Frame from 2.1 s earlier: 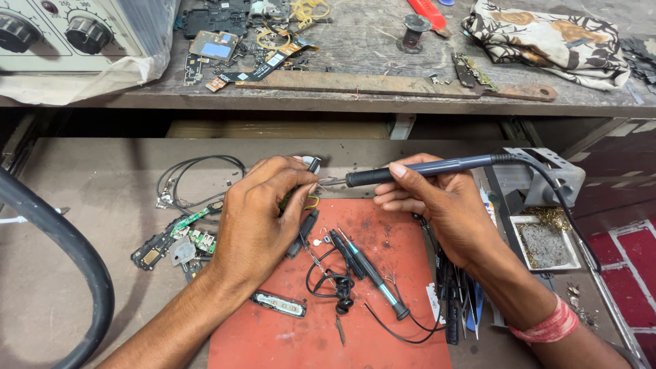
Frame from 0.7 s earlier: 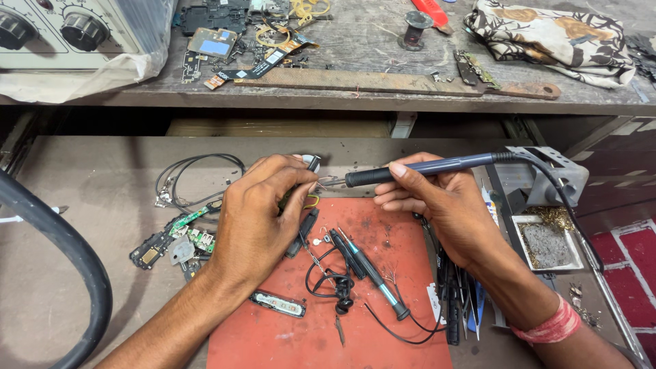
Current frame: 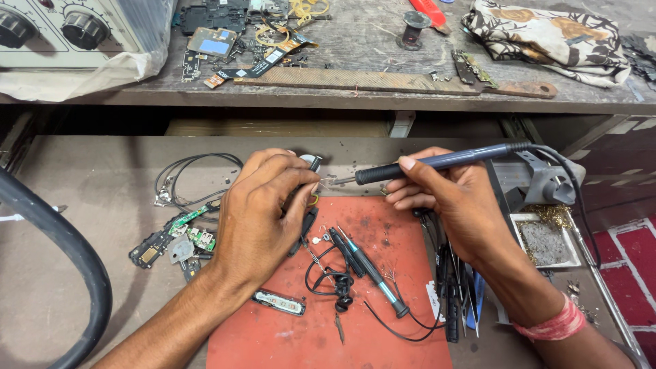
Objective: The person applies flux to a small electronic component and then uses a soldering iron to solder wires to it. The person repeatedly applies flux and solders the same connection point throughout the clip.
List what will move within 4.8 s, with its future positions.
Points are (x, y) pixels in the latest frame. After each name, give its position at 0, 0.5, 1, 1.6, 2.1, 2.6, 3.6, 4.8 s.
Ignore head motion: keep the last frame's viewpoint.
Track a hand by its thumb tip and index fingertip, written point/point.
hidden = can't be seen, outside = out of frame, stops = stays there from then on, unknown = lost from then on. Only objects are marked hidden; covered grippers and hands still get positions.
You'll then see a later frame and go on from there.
blue and black soldering iron: (426, 165) (469, 173) (453, 252) (439, 262) (438, 263) (435, 264) (429, 273) (436, 272)
small black wired electronic component: (315, 165) (335, 187) (331, 190) stops
left hand: (311, 188)/(311, 176) (333, 215)/(335, 201) (332, 220)/(330, 207) (331, 220)/(330, 210) (332, 221)/(330, 209) (333, 221)/(331, 208) (329, 223)/(331, 208) (325, 225)/(330, 207)
right hand: (410, 161)/(402, 167) (442, 175)/(436, 171) (420, 241)/(427, 223) (409, 254)/(414, 233) (408, 256)/(417, 241) (406, 257)/(416, 240) (407, 268)/(403, 245) (410, 263)/(408, 238)

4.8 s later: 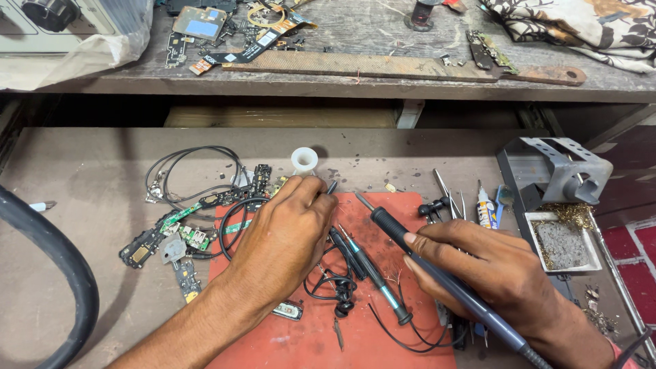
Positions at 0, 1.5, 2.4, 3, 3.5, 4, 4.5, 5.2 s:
blue and black soldering iron: (443, 277) (438, 287) (435, 290) (433, 290) (437, 289) (440, 286) (445, 278) (442, 277)
left hand: (325, 221)/(330, 202) (312, 231)/(323, 204) (315, 240)/(327, 204) (312, 240)/(327, 207) (312, 238)/(327, 209) (314, 242)/(328, 208) (329, 216)/(327, 202) (319, 244)/(332, 210)
right hand: (414, 265)/(414, 239) (413, 279)/(407, 255) (414, 277)/(405, 257) (413, 280)/(406, 260) (414, 274)/(408, 257) (414, 270)/(411, 253) (418, 266)/(417, 241) (419, 270)/(413, 246)

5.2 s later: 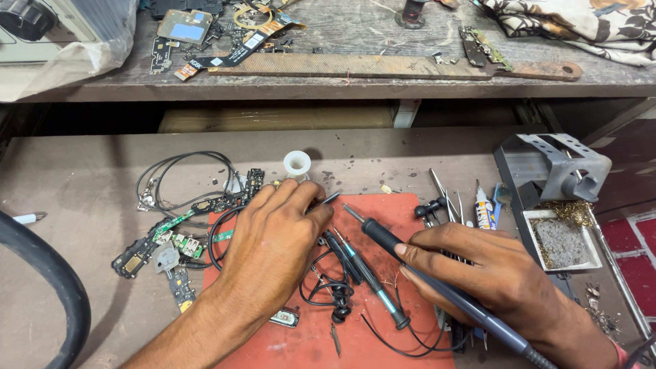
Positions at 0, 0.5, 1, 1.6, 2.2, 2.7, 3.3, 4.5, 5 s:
blue and black soldering iron: (437, 281) (434, 280) (434, 280) (450, 260) (458, 253) (449, 259) (442, 269) (433, 268) (432, 271)
small black wired electronic component: (329, 200) (329, 200) (329, 200) (331, 187) (321, 183) (324, 189) (320, 188) (323, 191) (323, 193)
left hand: (314, 249)/(325, 215) (314, 239)/(325, 215) (312, 241)/(324, 216) (320, 224)/(334, 200) (325, 211)/(325, 196) (317, 225)/(325, 209) (312, 225)/(319, 207) (315, 228)/(321, 210) (318, 225)/(321, 205)
right hand: (414, 274)/(407, 250) (413, 281)/(403, 252) (414, 278)/(404, 251) (422, 251)/(423, 224) (428, 244)/(434, 216) (422, 252)/(423, 228) (414, 265)/(413, 237) (405, 266)/(403, 238) (405, 269)/(403, 242)

